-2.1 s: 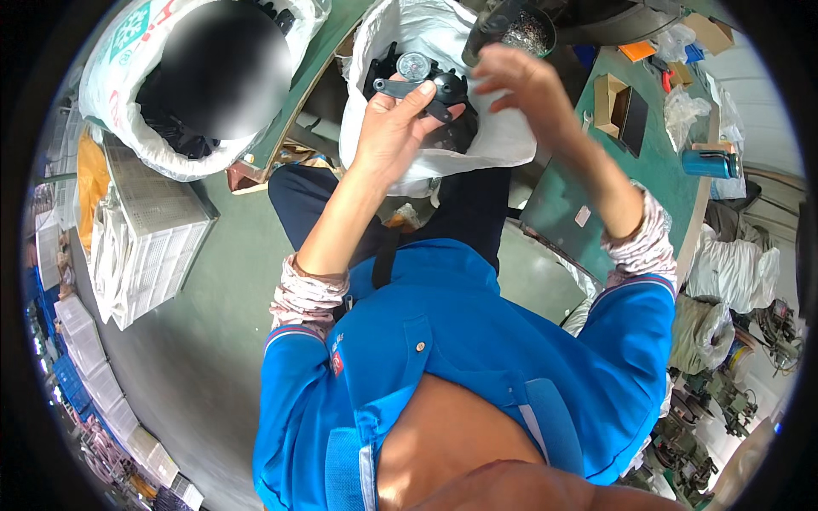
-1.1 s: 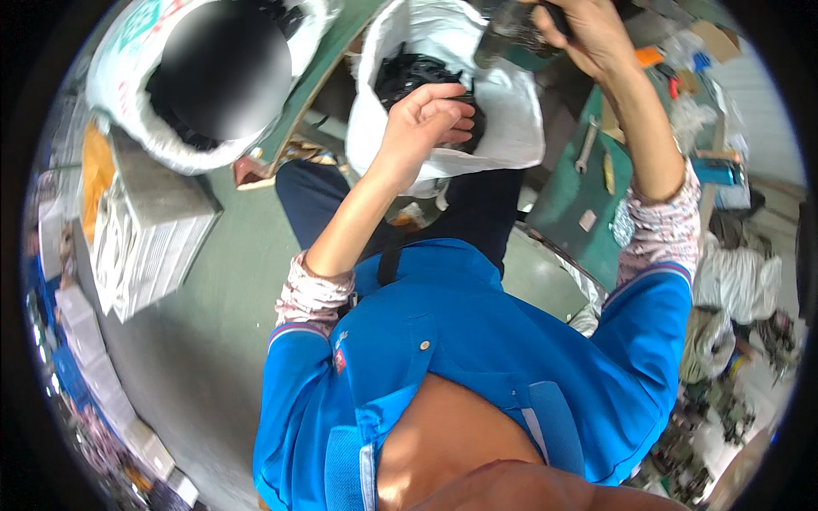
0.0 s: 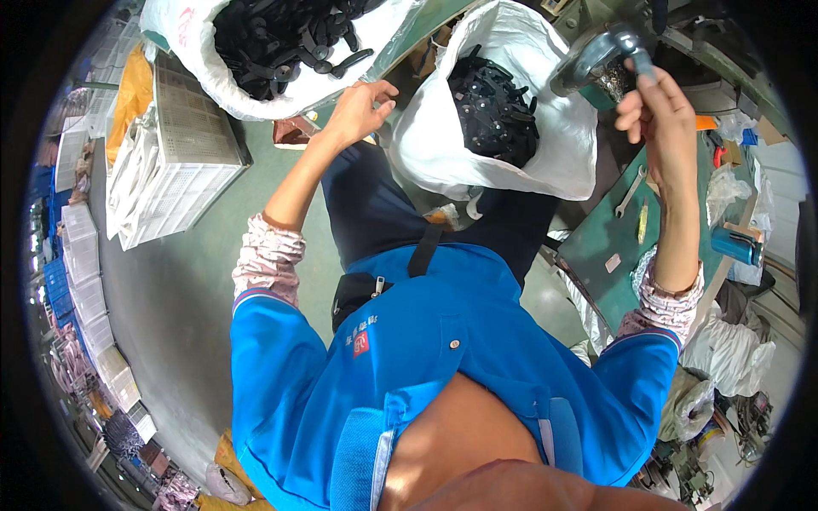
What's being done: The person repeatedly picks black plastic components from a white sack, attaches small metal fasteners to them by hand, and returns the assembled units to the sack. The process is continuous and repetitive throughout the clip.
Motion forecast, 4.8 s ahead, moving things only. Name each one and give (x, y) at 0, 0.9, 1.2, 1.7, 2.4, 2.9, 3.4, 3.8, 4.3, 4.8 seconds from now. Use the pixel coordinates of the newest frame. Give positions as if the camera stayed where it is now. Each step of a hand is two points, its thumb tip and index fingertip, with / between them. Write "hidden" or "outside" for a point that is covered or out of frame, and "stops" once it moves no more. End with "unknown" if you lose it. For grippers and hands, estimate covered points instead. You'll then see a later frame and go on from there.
bunch of black plastic levers: hidden hidden hidden hidden (294, 60) (456, 68) (469, 74) (480, 65) (483, 73) (494, 65)
black plastic lever: hidden hidden hidden hidden hidden hidden (540, 157) (555, 133) (634, 82) (613, 61)
left hand: (384, 92)/(384, 80) (354, 22)/(304, 21) (345, 34)/(298, 22) (332, 42)/(318, 29) (286, 39)/(284, 33) (448, 93)/(466, 63) (485, 61)/(470, 42) (503, 77)/(485, 51) (495, 81)/(486, 53) (503, 71)/(503, 52)
right hand: (638, 81)/(622, 66) (485, 210)/(483, 194) (498, 216)/(495, 201) (496, 217)/(492, 201) (486, 202)/(481, 188) (480, 103)/(490, 99) (542, 153)/(534, 143) (560, 128)/(549, 121) (648, 61)/(642, 46) (595, 78)/(598, 59)

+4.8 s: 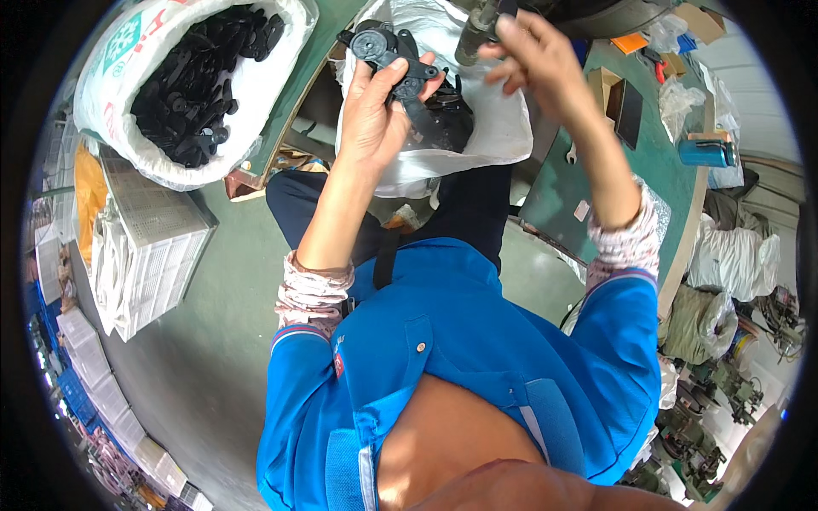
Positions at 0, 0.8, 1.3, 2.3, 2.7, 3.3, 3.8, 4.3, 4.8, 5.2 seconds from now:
bunch of black plastic levers: (390, 61) (428, 78) (425, 78) (442, 110) (435, 100) (424, 88) (426, 86) hidden hidden hidden
black plastic lever: hidden (485, 71) (522, 22) hidden hidden hidden hidden hidden hidden hidden
black plastic lever: hidden hidden hidden (515, 82) (532, 42) (505, 19) hidden hidden hidden hidden
black plastic lever: hidden hidden hidden hidden hidden hidden (476, 70) (536, 25) (539, 20) (549, 19)
black plastic lever: hidden hidden hidden hidden hidden hidden hidden (434, 92) (450, 110) (466, 114)
left hand: (398, 64)/(396, 45) (457, 109)/(449, 75) (434, 89)/(436, 68) (440, 107)/(462, 100) (432, 97)/(447, 87) (423, 88)/(436, 74) (445, 97)/(459, 94) (451, 104)/(463, 100) (440, 96)/(467, 121) (459, 104)/(482, 135)
right hand: (493, 36)/(493, 17) (481, 81)/(475, 52) outside (525, 60)/(494, 42) (525, 14)/(512, 2) (482, 77)/(477, 50) (481, 84)/(472, 67) outside outside outside

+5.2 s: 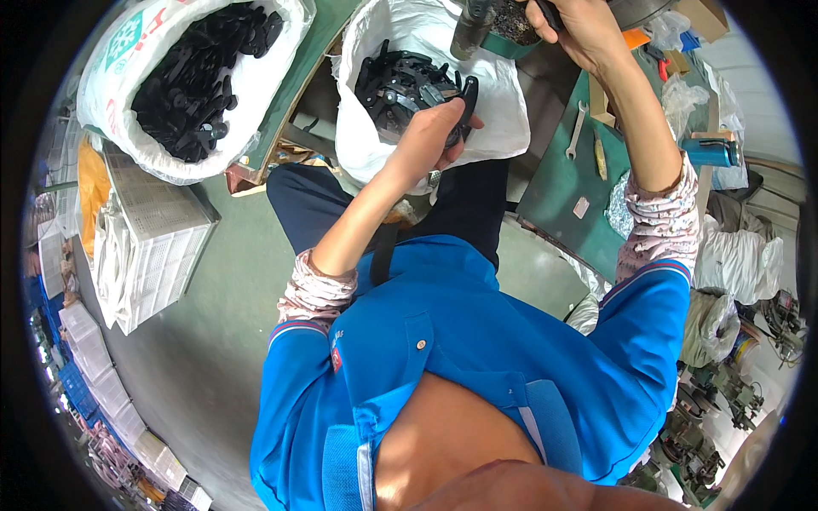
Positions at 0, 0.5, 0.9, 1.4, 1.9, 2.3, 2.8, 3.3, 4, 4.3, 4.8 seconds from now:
black plastic lever: (547, 13) (521, 13) (516, 3) hidden hidden hidden hidden hidden hidden hidden hidden
black plastic lever: (464, 109) (448, 108) (484, 154) (447, 179) (443, 188) (421, 167) (431, 179) (439, 162) (387, 122) (448, 125) (542, 19)
bunch of black plastic levers: hidden hidden hidden hidden hidden hidden (244, 58) (231, 89) (318, 55) (373, 47) (381, 66)
left hand: (456, 98)/(480, 130) (438, 98)/(465, 127) (479, 122)/(464, 166) (205, 68)/(194, 38) (212, 30)/(213, 22) (230, 36)/(229, 27) (231, 73)/(235, 48) (208, 74)/(212, 69) (318, 41)/(308, 39) (385, 36)/(360, 31) (400, 58)/(383, 45)
right hand: outside outside (490, 159)/(486, 136) (456, 192)/(451, 177) (444, 204)/(443, 189) (431, 179)/(422, 175) (446, 187)/(431, 178) (433, 169)/(428, 152) (399, 109)/(388, 92) (459, 116)/(455, 101) outside

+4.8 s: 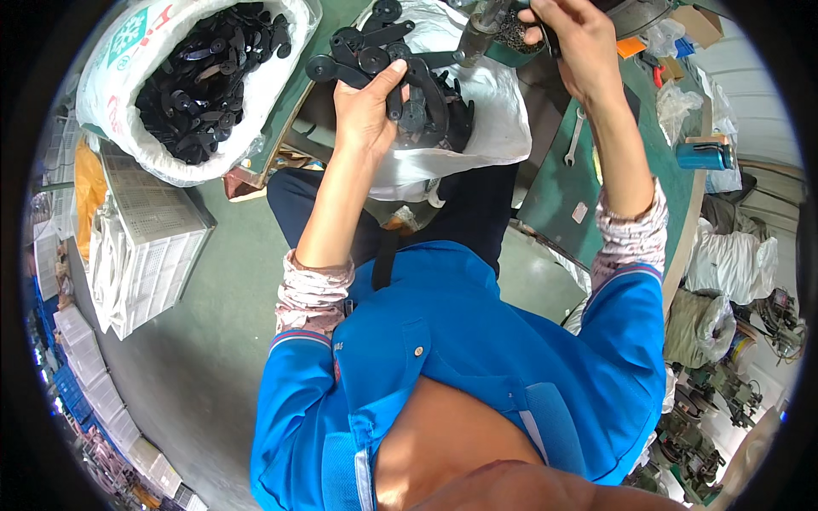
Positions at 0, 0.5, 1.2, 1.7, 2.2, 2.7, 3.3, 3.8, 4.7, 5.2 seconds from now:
black plastic lever: (547, 28) (516, 23) hidden hidden hidden hidden hidden hidden hidden hidden
bunch of black plastic levers: (387, 70) (431, 94) (423, 110) (432, 121) (422, 110) (409, 100) (405, 102) (404, 102) (409, 94) (427, 98)
black plastic lever: hidden hidden (511, 69) (504, 47) (550, 17) (525, 18) hidden hidden hidden hidden
black plastic lever: hidden hidden hidden hidden hidden hidden (454, 110) (493, 77) (543, 22) hidden
left hand: (406, 64)/(390, 49) (445, 110)/(438, 95) (435, 123)/(432, 91) (448, 126)/(446, 90) (435, 111)/(429, 82) (431, 101)/(419, 71) (435, 104)/(431, 78) (425, 101)/(419, 80) (434, 91)/(437, 84) (447, 91)/(449, 82)
right hand: outside (489, 57)/(490, 37) (506, 82)/(498, 49) (514, 47)/(504, 38) outside (503, 36)/(490, 35) (456, 106)/(450, 101) (487, 81)/(478, 72) outside (468, 157)/(448, 138)

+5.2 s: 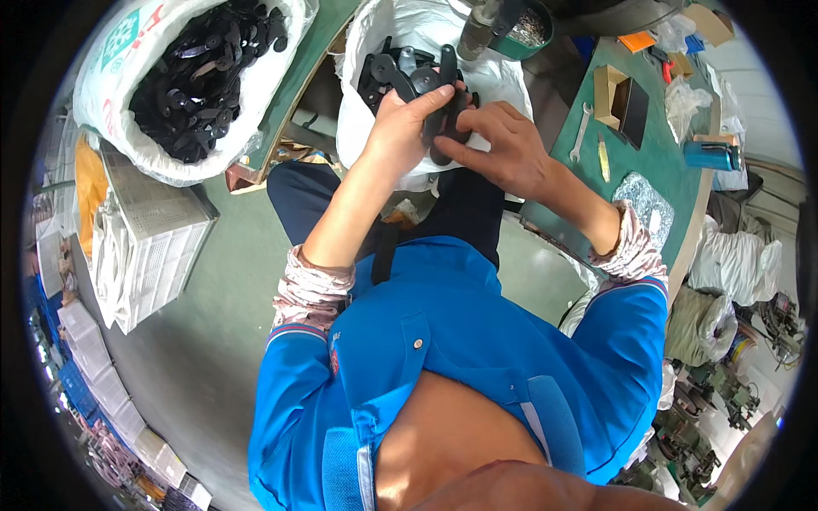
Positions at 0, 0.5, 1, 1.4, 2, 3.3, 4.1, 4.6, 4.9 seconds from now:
bunch of black plastic levers: (424, 92) (471, 149) (450, 101) (421, 80) (405, 92) hidden hidden hidden hidden
black plastic lever: hidden (477, 94) (549, 17) (510, 17) hidden hidden hidden hidden hidden
black plastic lever: hidden hidden hidden hidden (479, 84) outside hidden hidden hidden
black plastic lever: hidden hidden hidden hidden hidden (468, 134) (433, 186) (426, 181) (413, 189)
left hand: (444, 85)/(447, 76) (464, 159)/(498, 156) (454, 108)/(470, 88) (432, 93)/(434, 66) (418, 84)/(422, 72) (449, 91)/(481, 149) (207, 89)/(182, 52) (189, 78)/(183, 48) (210, 82)/(206, 51)
right hand: (467, 153)/(446, 134) (491, 81)/(450, 64) outside (506, 18)/(494, 18) (478, 91)/(471, 75) (488, 127)/(478, 101) (443, 201)/(442, 190) (430, 197)/(427, 187) (417, 201)/(414, 192)

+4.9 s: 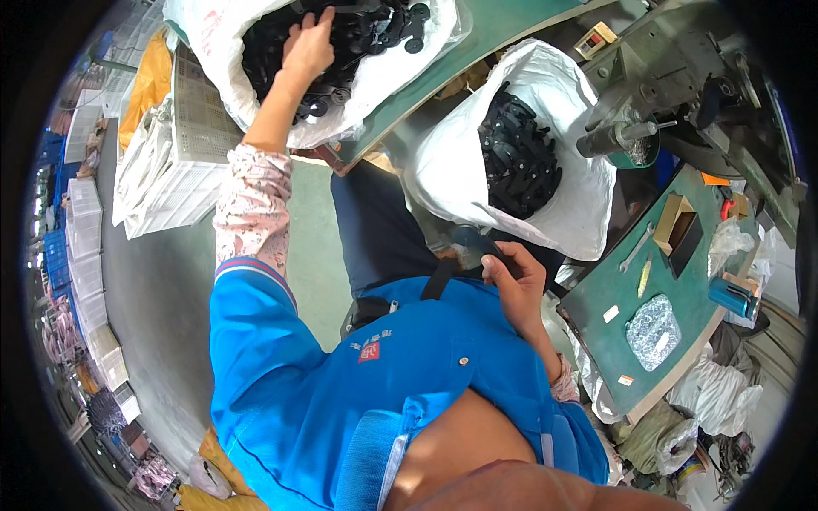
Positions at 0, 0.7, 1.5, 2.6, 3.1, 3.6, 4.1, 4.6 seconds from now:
black plastic lever: (486, 248) (512, 251) (500, 259) (557, 201) (657, 156) (651, 126) (658, 142) hidden
bunch of black plastic levers: hidden (378, 37) (335, 32) (514, 129) (512, 133) (510, 137) (528, 181) (518, 235)
black plastic lever: hidden hidden hidden hidden hidden hidden (632, 191) (616, 178)
left hand: (319, 41)/(329, 9) (345, 47)/(368, 16) (317, 26)/outside (511, 141)/(512, 89) (499, 148)/(505, 99) (499, 159)/(507, 109) (513, 202)/(532, 154) (507, 245)/(539, 196)
right hand: (486, 261)/(485, 250) (513, 269)/(508, 253) (511, 261)/(502, 246) (557, 198)/(555, 174) (670, 138)/(663, 118) (641, 146)/(632, 127) (633, 186)/(629, 172) (622, 174)/(618, 145)

